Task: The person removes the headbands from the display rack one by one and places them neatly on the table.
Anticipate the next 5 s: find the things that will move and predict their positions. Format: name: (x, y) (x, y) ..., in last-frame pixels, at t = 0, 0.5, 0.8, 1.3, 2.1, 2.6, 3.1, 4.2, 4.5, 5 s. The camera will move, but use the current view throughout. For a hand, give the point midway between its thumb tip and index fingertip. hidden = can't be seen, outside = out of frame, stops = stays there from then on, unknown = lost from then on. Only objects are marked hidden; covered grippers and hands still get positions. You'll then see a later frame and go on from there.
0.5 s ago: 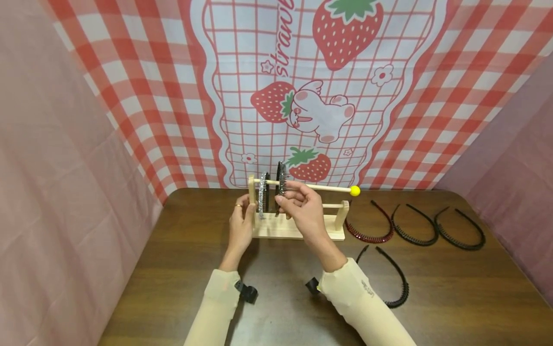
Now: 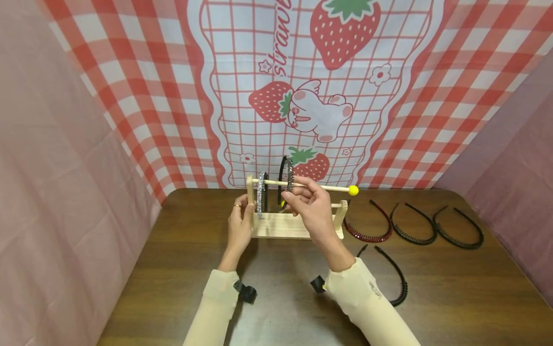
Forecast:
dark gray rhinestone headband: (287, 180) (296, 177) (305, 175) (325, 176) (349, 174) (364, 175) (381, 181) (428, 206) (441, 213) (446, 223)
right hand: (293, 186) (307, 185) (316, 183) (335, 184) (360, 183) (375, 184) (394, 189) (420, 223) (436, 232) (452, 242)

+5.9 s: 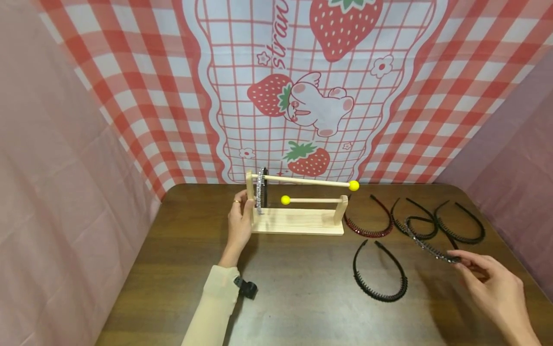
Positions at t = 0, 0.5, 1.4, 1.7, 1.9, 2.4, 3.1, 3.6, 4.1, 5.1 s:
dark gray rhinestone headband: (427, 241) (433, 266) (438, 285) (431, 274) stops
right hand: (457, 258) (462, 280) (472, 286) (465, 280) (464, 277) (465, 265) (446, 252) (387, 252) (341, 261) (308, 234)

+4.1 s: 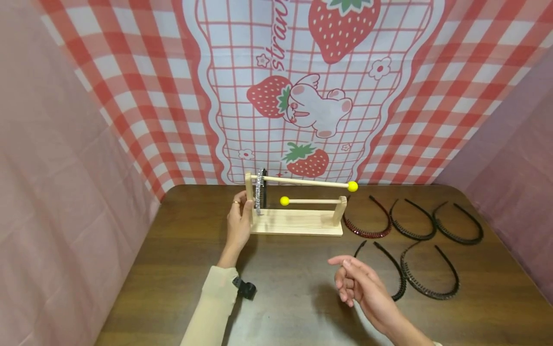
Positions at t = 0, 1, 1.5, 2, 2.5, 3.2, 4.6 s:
silver rhinestone headband: (259, 190) (259, 190) (259, 190) (259, 190) (262, 190) (266, 182) (291, 182)
right hand: (340, 262) (307, 234) (281, 221) (262, 211) (265, 206) (269, 202) (303, 203)

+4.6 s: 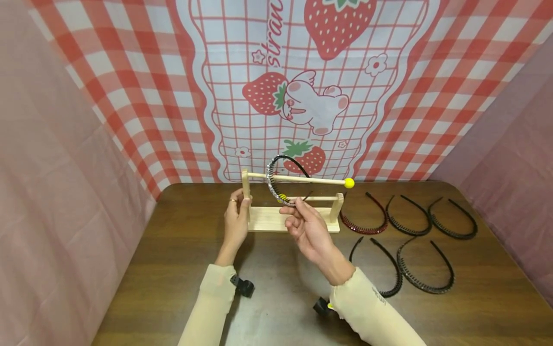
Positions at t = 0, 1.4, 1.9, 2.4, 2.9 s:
silver rhinestone headband: (288, 180) (353, 184) (374, 190) (387, 203) (413, 214)
right hand: (300, 200) (362, 204) (383, 213) (400, 223) (432, 232)

